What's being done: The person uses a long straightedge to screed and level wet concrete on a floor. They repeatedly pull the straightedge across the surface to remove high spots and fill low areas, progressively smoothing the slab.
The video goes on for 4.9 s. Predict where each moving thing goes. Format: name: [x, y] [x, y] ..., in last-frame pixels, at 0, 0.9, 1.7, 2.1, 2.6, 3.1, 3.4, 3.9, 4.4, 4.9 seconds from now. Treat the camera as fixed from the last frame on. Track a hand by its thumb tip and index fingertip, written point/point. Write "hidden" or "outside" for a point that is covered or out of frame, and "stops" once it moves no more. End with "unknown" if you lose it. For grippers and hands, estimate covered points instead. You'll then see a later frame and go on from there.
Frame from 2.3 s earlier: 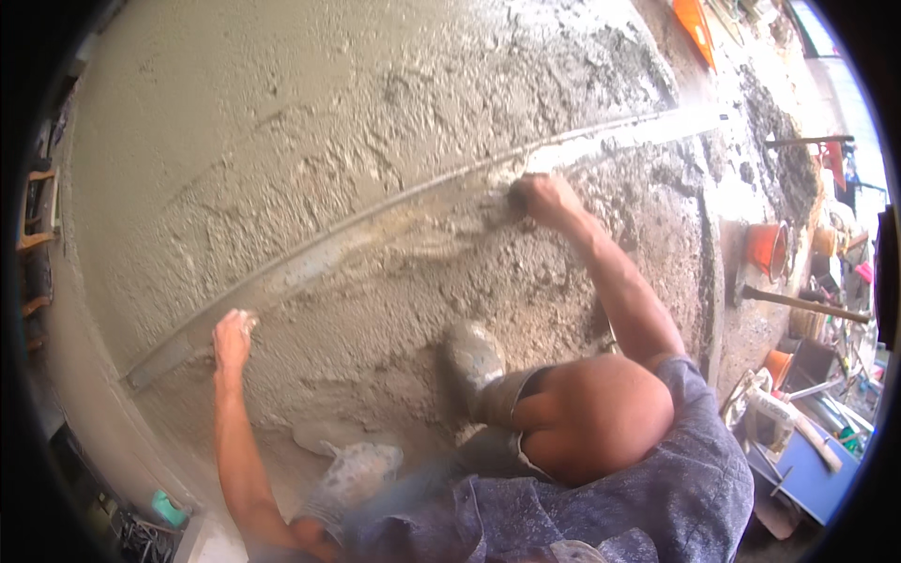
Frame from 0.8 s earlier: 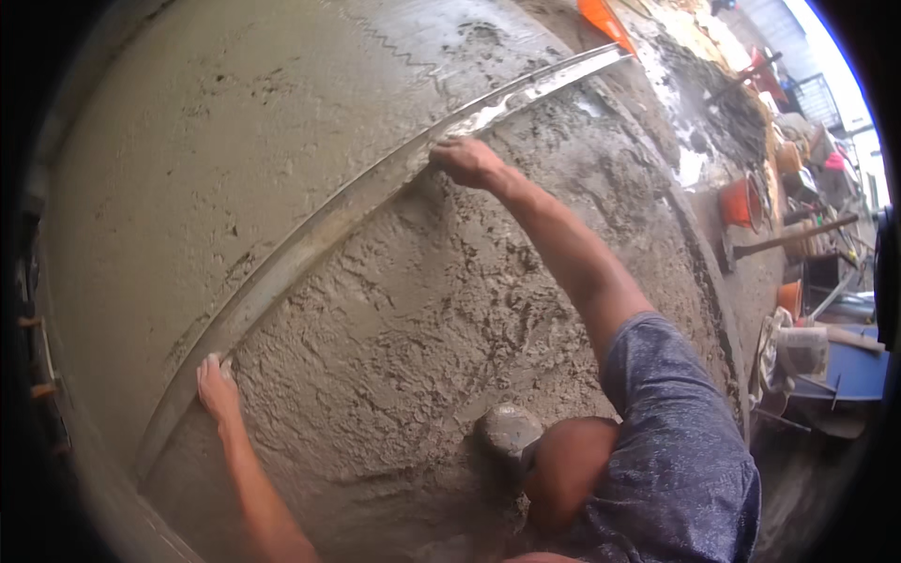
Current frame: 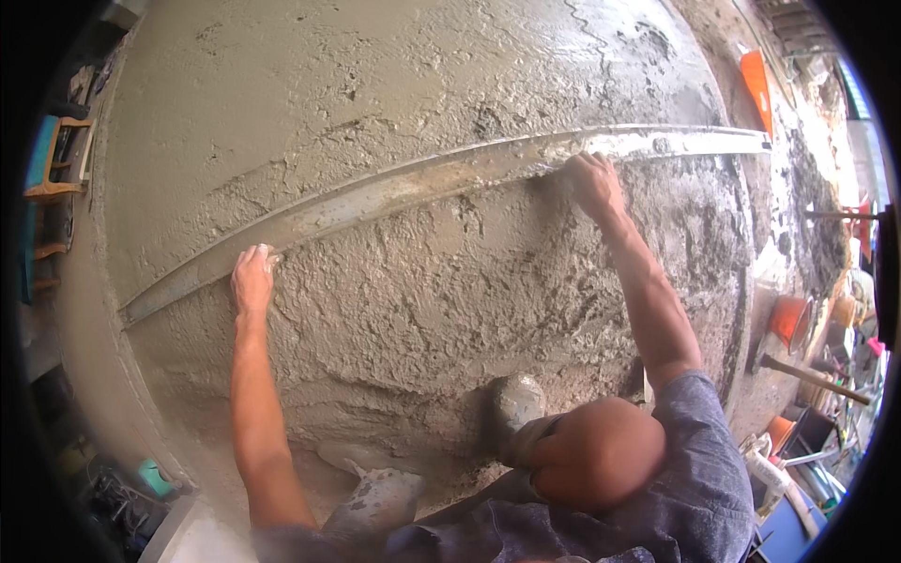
long metal straightedge: [422, 182] [420, 205] [448, 234] [445, 247] [445, 261] [469, 290] [464, 295] [454, 320] [475, 336] [413, 119]
left hand: [263, 261]/[259, 251] [267, 286]/[264, 277] [278, 313]/[272, 305] [273, 322]/[269, 314] [274, 342]/[270, 335] [287, 358]/[284, 349] [299, 365]/[295, 358] [315, 374]/[313, 367] [312, 394]/[306, 386] [266, 197]/[263, 188]
right hand: [565, 167]/[559, 165] [576, 189]/[567, 184] [579, 223]/[572, 216] [573, 234]/[567, 231] [561, 260]/[553, 254] [581, 283]/[572, 281] [583, 290]/[576, 290] [612, 296]/[602, 297] [653, 268]/[648, 274] [571, 108]/[569, 108]

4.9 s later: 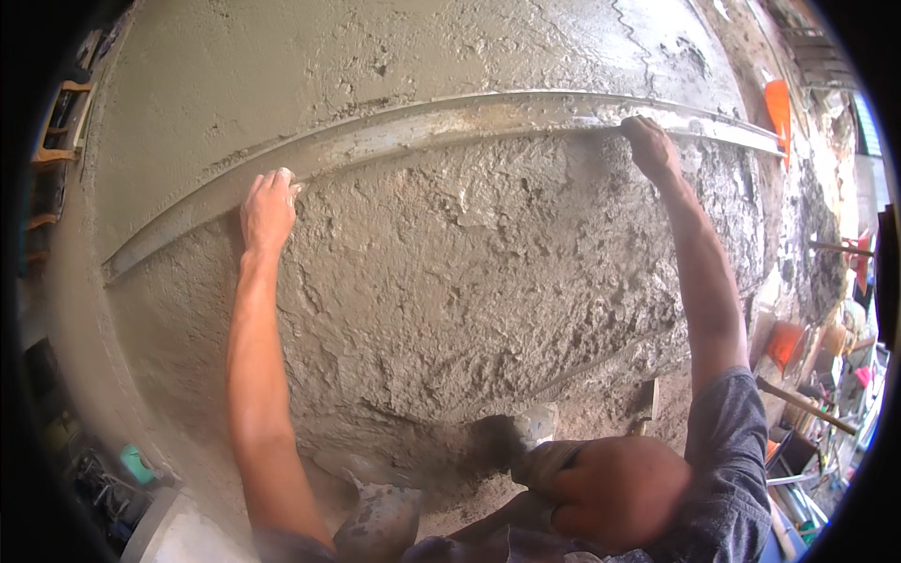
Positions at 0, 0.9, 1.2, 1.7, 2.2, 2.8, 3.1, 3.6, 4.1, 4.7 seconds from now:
long metal straightedge: [465, 118] [456, 133] [452, 133] [456, 116] [437, 111] [433, 165] [444, 173] [464, 149] [447, 161] [446, 179]
left hand: [287, 186]/[285, 175] [268, 195]/[268, 180] [274, 195]/[274, 181] [271, 189]/[269, 177] [269, 193]/[261, 185] [281, 227]/[276, 222] [294, 214]/[291, 213] [271, 227]/[268, 218] [274, 235]/[271, 225] [272, 245]/[271, 236]
right hand: [623, 128]/[621, 127] [612, 135]/[618, 139] [618, 137]/[620, 139] [625, 127]/[611, 127] [606, 127]/[606, 131] [630, 165]/[623, 159] [642, 191]/[633, 183] [618, 180]/[613, 173] [617, 179]/[613, 178] [621, 195]/[618, 190]

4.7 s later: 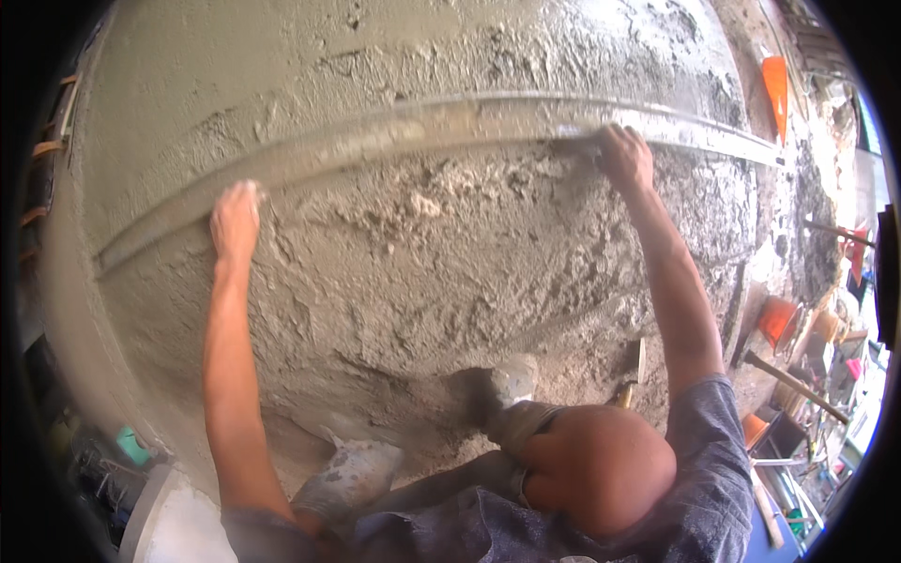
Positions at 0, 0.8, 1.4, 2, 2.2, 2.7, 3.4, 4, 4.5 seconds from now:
long metal straightedge: [422, 125] [413, 135] [412, 150] [449, 191] [447, 187] [465, 211] [477, 183] [475, 148] [444, 2]
left hand: [252, 198]/[252, 189] [264, 195]/[258, 192] [279, 211]/[273, 209] [272, 240]/[270, 229] [255, 239]/[256, 226] [270, 265]/[263, 253] [273, 237]/[268, 226] [278, 215]/[275, 204] [259, 64]/[260, 54]
right hand: [604, 147]/[601, 142] [609, 149]/[604, 146] [613, 165]/[611, 166] [614, 201]/[608, 197] [605, 194]/[602, 186] [602, 214]/[604, 209] [608, 205]/[608, 194] [620, 164]/[619, 166] [605, 35]/[599, 34]

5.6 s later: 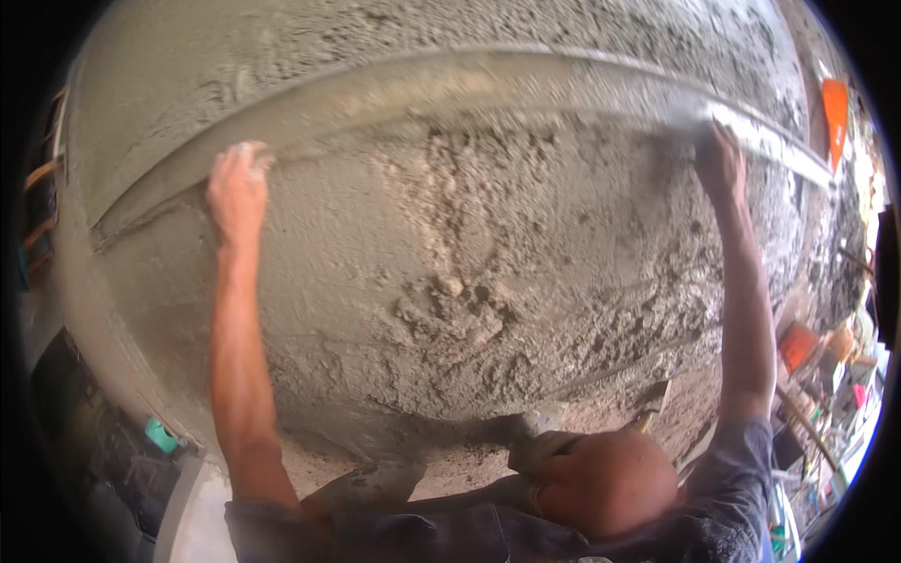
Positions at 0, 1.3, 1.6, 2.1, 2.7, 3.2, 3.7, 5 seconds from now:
long metal straightedge: [486, 80] [491, 120] [483, 70] [501, 168] [498, 146] outside [522, 198] [515, 224]
left hand: [261, 138]/[259, 123] [262, 182]/[258, 172] [254, 197]/[252, 183] [260, 221]/[259, 207] [260, 201]/[259, 187] [250, 68]/[248, 53] [287, 251]/[283, 234] [297, 263]/[297, 251]
right hand: [707, 128]/[702, 123] [683, 130]/[681, 124] [684, 126]/[673, 121] [671, 185]/[673, 178] [675, 183]/[676, 170] [689, 39]/[679, 35] [674, 243]/[678, 229] [690, 249]/[689, 244]

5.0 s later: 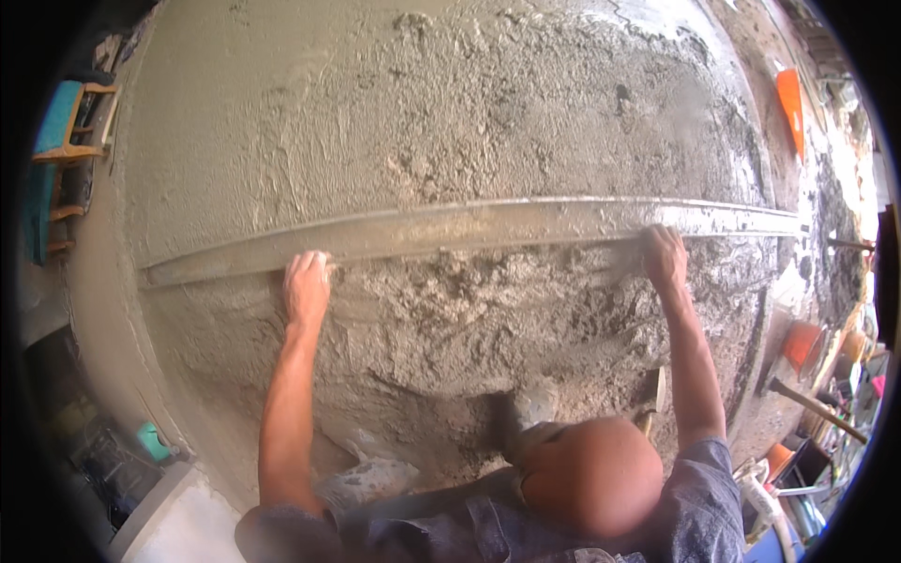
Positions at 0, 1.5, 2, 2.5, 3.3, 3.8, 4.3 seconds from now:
long metal straightedge: [486, 224] [470, 253] [453, 65] [459, 175] [516, 274] [504, 274] [467, 266]
left hand: [320, 264]/[321, 253] [323, 290]/[322, 286] [297, 115]/[295, 109] [303, 232]/[298, 223] [328, 332]/[326, 325] [321, 328]/[318, 316] [326, 304]/[323, 300]
right hand: [647, 234]/[645, 231] [639, 266]/[640, 257] [611, 92]/[608, 87] [618, 188]/[619, 182] [621, 281]/[623, 273] [620, 273]/[620, 264] [626, 258]/[620, 255]

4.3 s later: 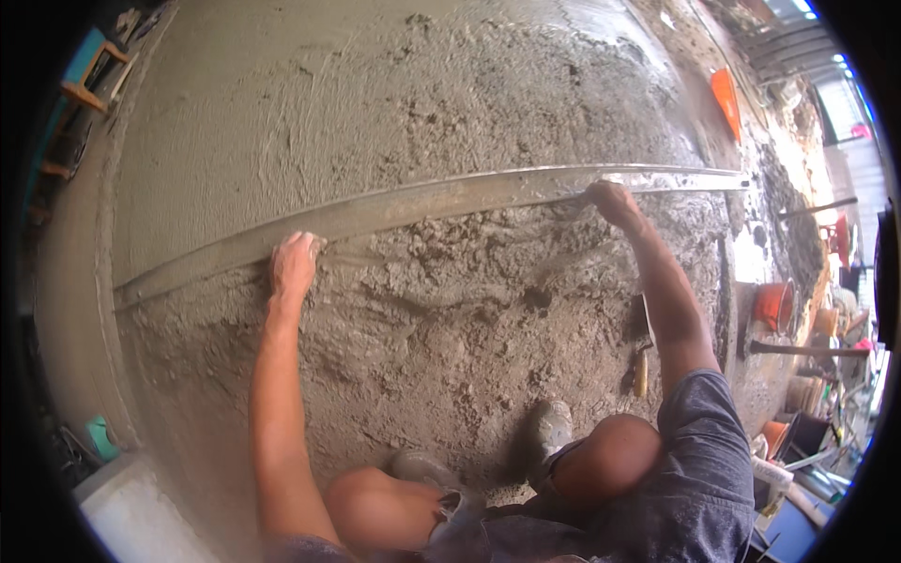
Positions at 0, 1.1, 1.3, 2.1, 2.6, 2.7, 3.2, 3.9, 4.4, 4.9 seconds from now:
long metal straightedge: [453, 197] [431, 218] [430, 167] [435, 179] [449, 168] [456, 152] [449, 157] [453, 248] [431, 197] [446, 267]
left hand: [313, 241]/[309, 240] [293, 257]/[295, 252] [284, 226]/[283, 222] [287, 225]/[280, 221] [282, 224]/[280, 215] [282, 204]/[280, 196] [277, 209]/[272, 201] [314, 284]/[309, 280] [309, 229]/[301, 225] [313, 320]/[311, 313]
right hand: [590, 195]/[583, 195] [594, 229]/[588, 226] [576, 174]/[575, 176] [577, 189]/[577, 193] [574, 184]/[570, 177] [572, 164]/[567, 160] [564, 164]/[561, 165] [588, 250]/[596, 251] [589, 212]/[587, 212] [597, 253]/[596, 256]

